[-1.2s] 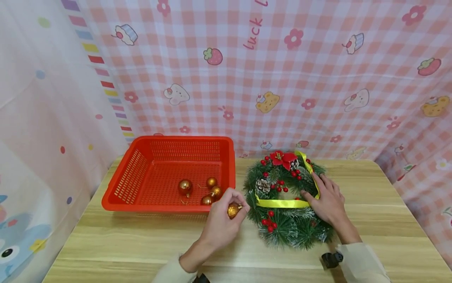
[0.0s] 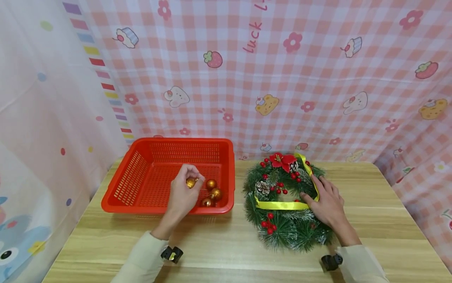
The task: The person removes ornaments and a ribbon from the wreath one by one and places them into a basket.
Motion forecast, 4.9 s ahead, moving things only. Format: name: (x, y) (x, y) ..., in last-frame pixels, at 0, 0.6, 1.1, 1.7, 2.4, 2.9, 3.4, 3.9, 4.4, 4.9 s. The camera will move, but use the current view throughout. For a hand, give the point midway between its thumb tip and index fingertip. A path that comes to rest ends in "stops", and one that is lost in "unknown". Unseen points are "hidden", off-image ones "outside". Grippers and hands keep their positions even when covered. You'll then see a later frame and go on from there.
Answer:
left hand: (202, 175) (201, 175) (201, 175) (217, 176) (237, 180) (238, 180) (238, 180) (265, 184) (300, 195) (302, 195)

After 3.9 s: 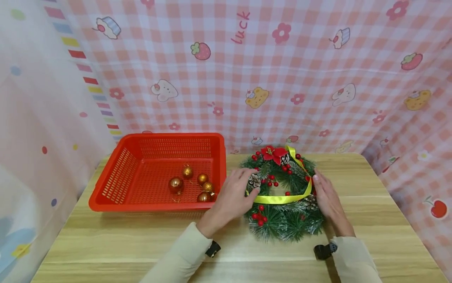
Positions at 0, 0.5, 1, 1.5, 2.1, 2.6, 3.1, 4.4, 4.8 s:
yellow satin ribbon: (287, 199) (287, 199) (293, 194) (283, 181) (256, 166) (236, 153) (212, 144) (164, 160) (175, 179)
left hand: (256, 178) (291, 188) (293, 187) (279, 175) (251, 161) (230, 150) (200, 140) (134, 144) (157, 156)

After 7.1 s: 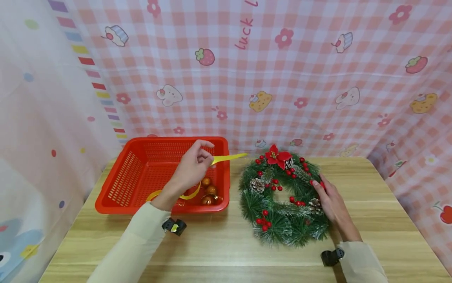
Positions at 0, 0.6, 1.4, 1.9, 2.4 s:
yellow satin ribbon: (194, 193) (179, 176) (170, 184) (173, 192) (179, 197)
left hand: (214, 152) (186, 144) (174, 154) (176, 164) unknown

